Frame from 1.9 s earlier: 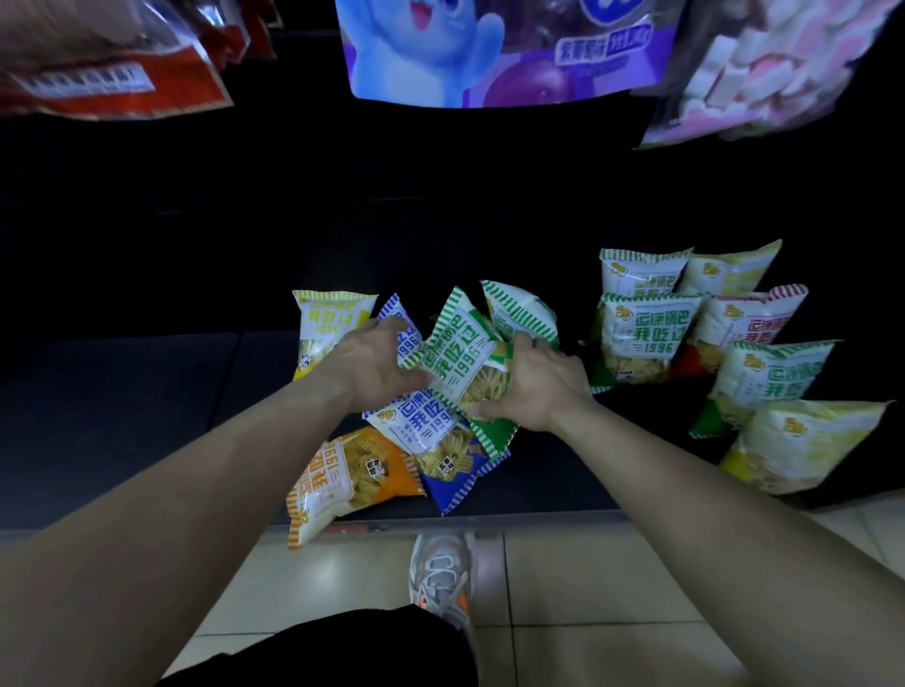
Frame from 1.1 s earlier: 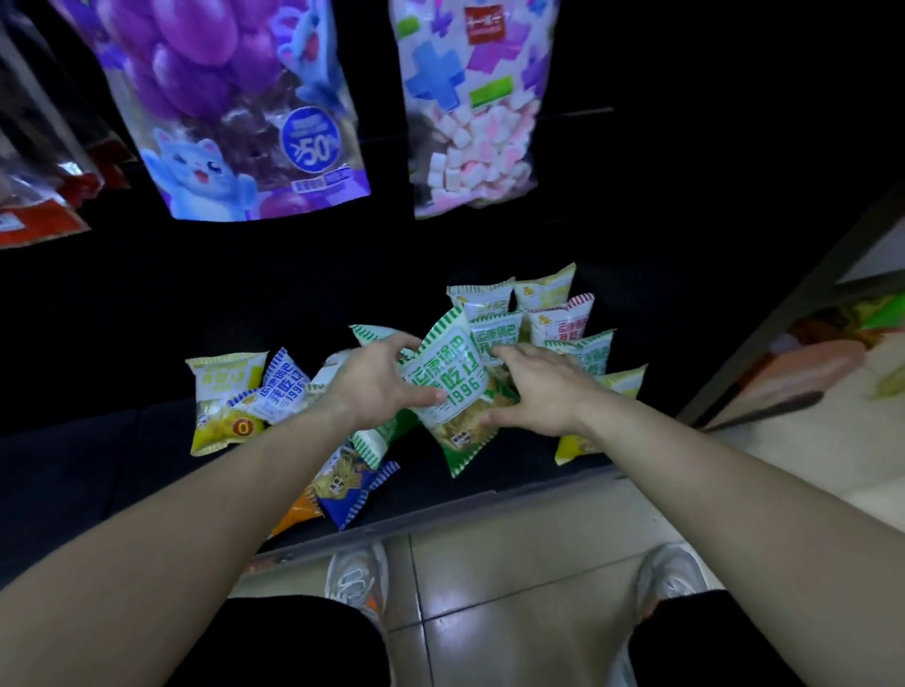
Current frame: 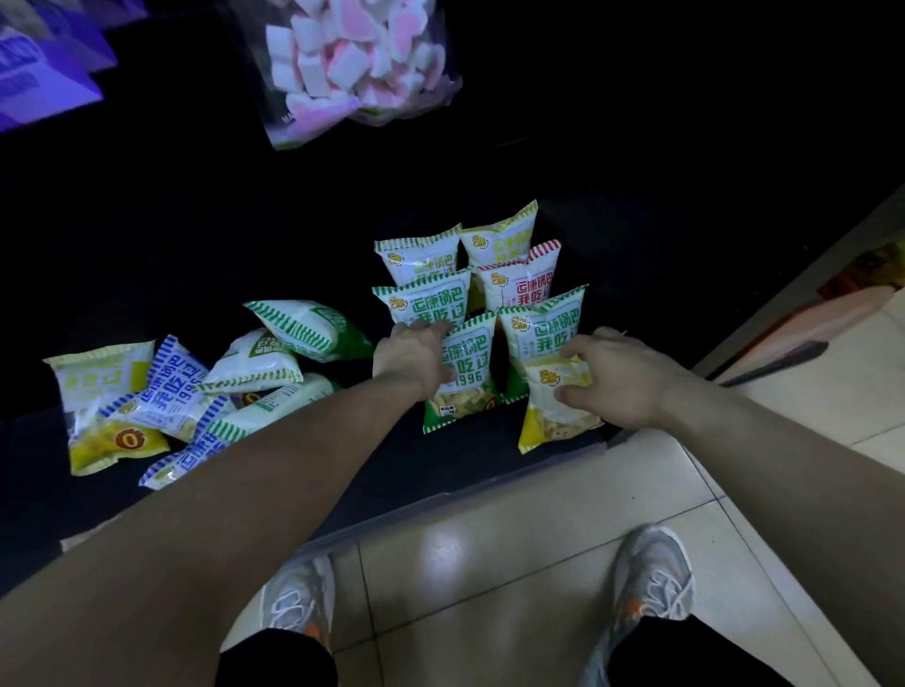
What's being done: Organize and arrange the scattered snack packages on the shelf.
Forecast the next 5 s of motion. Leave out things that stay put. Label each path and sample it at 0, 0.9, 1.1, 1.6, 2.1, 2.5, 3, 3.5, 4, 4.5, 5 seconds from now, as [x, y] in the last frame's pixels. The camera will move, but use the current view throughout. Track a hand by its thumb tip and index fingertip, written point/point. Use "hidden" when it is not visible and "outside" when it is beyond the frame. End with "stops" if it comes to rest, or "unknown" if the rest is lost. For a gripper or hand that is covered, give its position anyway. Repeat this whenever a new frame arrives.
green and white snack bag: [461, 371] [445, 357] stops
green and white snack bag: [311, 330] [311, 330] [311, 330] [292, 324] [303, 339] [380, 472] [436, 501] [442, 436] [477, 421] [488, 424] [477, 423]
left hand: [455, 371]/[445, 322] [203, 429]/[175, 366] [174, 419]/[143, 361] [194, 406]/[168, 357] [171, 406]/[133, 332] [317, 512]/[276, 319] [412, 536]/[414, 396] [441, 460]/[396, 374] [476, 436]/[442, 371] [480, 431]/[456, 363] [370, 453]/[352, 360]
right hand: [552, 390]/[559, 345] [346, 409]/[354, 348] [293, 388]/[310, 333] [295, 351]/[304, 303] [296, 352]/[315, 263] [376, 490]/[392, 362] [422, 523]/[413, 401] [584, 409]/[589, 357] [593, 406]/[587, 371] [591, 414]/[583, 380] [503, 400]/[502, 349]

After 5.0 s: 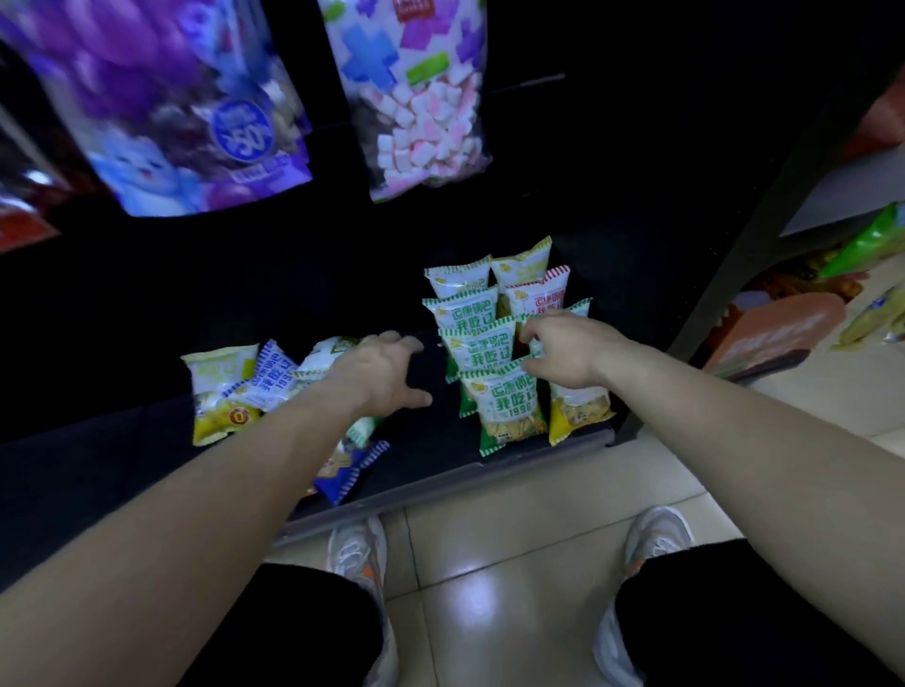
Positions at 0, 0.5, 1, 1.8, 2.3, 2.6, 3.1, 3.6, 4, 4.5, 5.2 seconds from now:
green and white snack bag: [361, 428] [361, 428] [352, 399] [386, 410] [377, 400] [387, 418] [363, 323] [390, 292] [401, 317] [396, 313] [388, 304]
left hand: [432, 397]/[418, 339] [247, 459]/[231, 401] [268, 439]/[254, 401] [286, 430]/[277, 397] [322, 404]/[308, 339] [379, 428]/[381, 351] [366, 331]/[338, 285] [389, 291]/[368, 264] [396, 319]/[386, 287] [388, 315]/[376, 282] [268, 399]/[258, 363]
right hand: [522, 361]/[522, 331] [356, 412]/[364, 379] [335, 435]/[359, 385] [386, 422]/[396, 378] [380, 407]/[376, 346] [389, 423]/[385, 356] [449, 312]/[456, 280] [451, 298]/[454, 280] [458, 316]/[459, 302] [449, 334]/[451, 321] [346, 388]/[348, 356]

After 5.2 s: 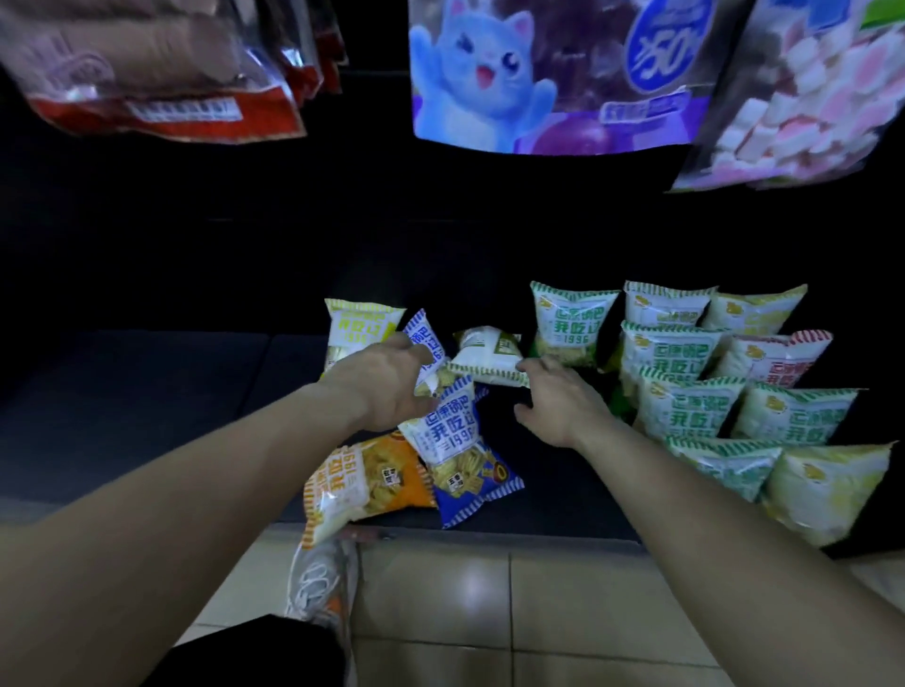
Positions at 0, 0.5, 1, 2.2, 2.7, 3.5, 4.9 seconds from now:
olive and white snack bag: [488, 356] [478, 353] [588, 362] [582, 396] [578, 375] [586, 374] [581, 353]
left hand: [440, 398]/[430, 346] [403, 395]/[400, 354] [470, 381]/[455, 322] [584, 389]/[560, 350] [572, 365]/[554, 321] [577, 356]/[558, 305] [353, 465]/[359, 412]
right hand: [515, 405]/[520, 363] [502, 381]/[492, 336] [623, 368]/[620, 307] [772, 412]/[771, 379] [706, 393]/[704, 368] [687, 400]/[685, 372] [451, 454]/[473, 428]

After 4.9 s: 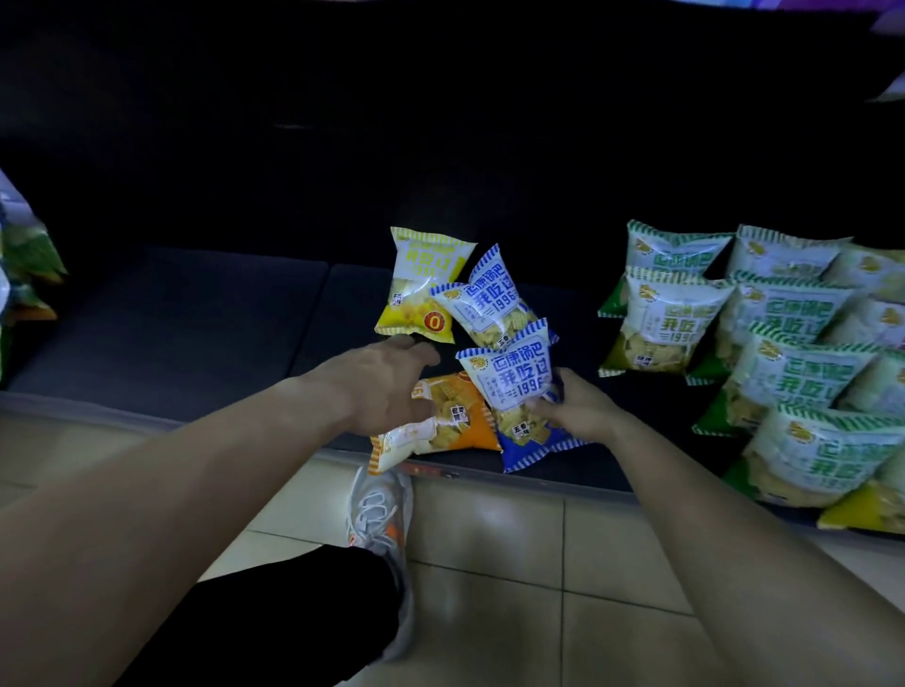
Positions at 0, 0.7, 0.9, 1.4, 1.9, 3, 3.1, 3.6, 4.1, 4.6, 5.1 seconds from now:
blue and white snack bag: [519, 394] [660, 372] [758, 426] [737, 425] [698, 395] [690, 366] stops
orange and white snack bag: [436, 422] [436, 422] [436, 422] [436, 422] [436, 422] [436, 422] [436, 422] [419, 423] [449, 421] [591, 421] outside
left hand: [436, 403]/[439, 349] [564, 390]/[542, 290] [714, 449]/[679, 299] [722, 430]/[710, 325] [687, 398]/[686, 335] [610, 361]/[594, 278] [537, 368]/[518, 286] [397, 380]/[381, 311] [398, 378]/[383, 312] [464, 363]/[440, 283] [836, 489]/[788, 375]
right hand: [523, 401]/[544, 376] [667, 404]/[683, 341] [750, 466]/[764, 379] outside/[895, 363] outside/[897, 374] [735, 392]/[728, 345] [666, 398]/[663, 355] [427, 426]/[432, 373] [457, 458]/[461, 385] [605, 479]/[612, 343] [851, 538]/outside

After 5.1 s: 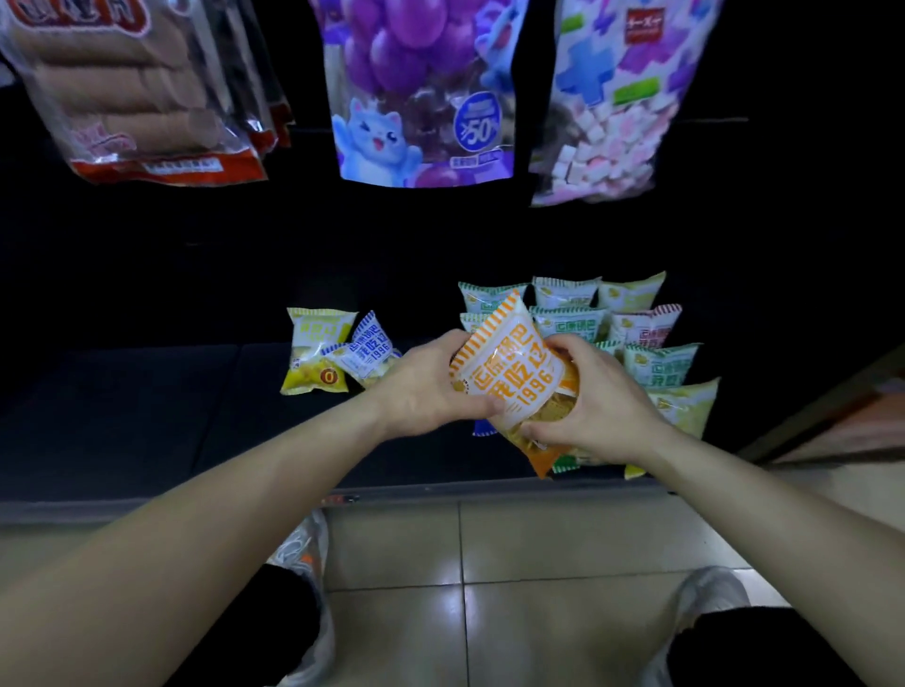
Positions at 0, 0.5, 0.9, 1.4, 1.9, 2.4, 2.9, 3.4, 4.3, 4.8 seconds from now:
orange and white snack bag: [518, 380] [514, 404] [514, 425] [523, 428] [515, 425] stops
blue and white snack bag: [368, 353] [368, 353] [368, 353] [368, 353] [368, 353] [368, 353] [369, 362] [363, 366] [416, 363] [403, 336]
left hand: [501, 404]/[485, 353] [502, 418]/[493, 359] [506, 435]/[504, 386] [516, 433]/[507, 379] [409, 391]/[396, 330] [281, 412]/[272, 369] [319, 405]/[311, 372] [315, 406]/[307, 370] [411, 385]/[396, 316] [397, 347]/[390, 295]
right hand: [519, 430]/[540, 341] [584, 422]/[598, 368] [589, 428]/[598, 379] [571, 427]/[577, 378] [479, 410]/[488, 355] [381, 393]/[394, 360] [375, 383]/[391, 352] [370, 398]/[391, 364] [441, 397]/[463, 320] [506, 349]/[513, 300]

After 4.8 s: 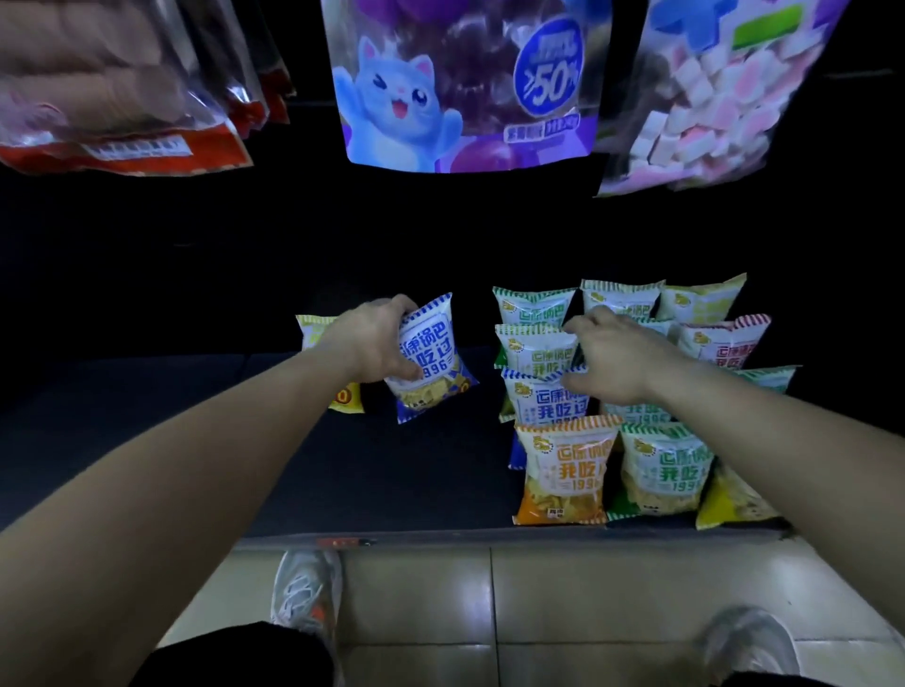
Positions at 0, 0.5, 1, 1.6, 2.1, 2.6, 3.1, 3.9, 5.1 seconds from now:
blue and white snack bag: [428, 358] [459, 333] [464, 331] [452, 325] stops
yellow and white snack bag: [328, 360] [328, 360] [328, 360] [328, 360] [328, 360] [325, 361] [322, 391] [476, 412] [463, 370]
left hand: [422, 373]/[413, 307] [451, 345]/[449, 296] [455, 338]/[456, 289] [343, 378]/[328, 326] [250, 430]/[236, 383] [256, 424]/[241, 388] [263, 408]/[245, 366] [459, 455]/[434, 363] [454, 374]/[446, 326]
right hand: [558, 378]/[566, 315] [540, 360]/[548, 325] [544, 366]/[552, 331] [452, 378]/[462, 334] [350, 427]/[369, 391] [309, 378]/[352, 365] [326, 442]/[358, 388] [494, 482]/[511, 381] [538, 411]/[548, 374]

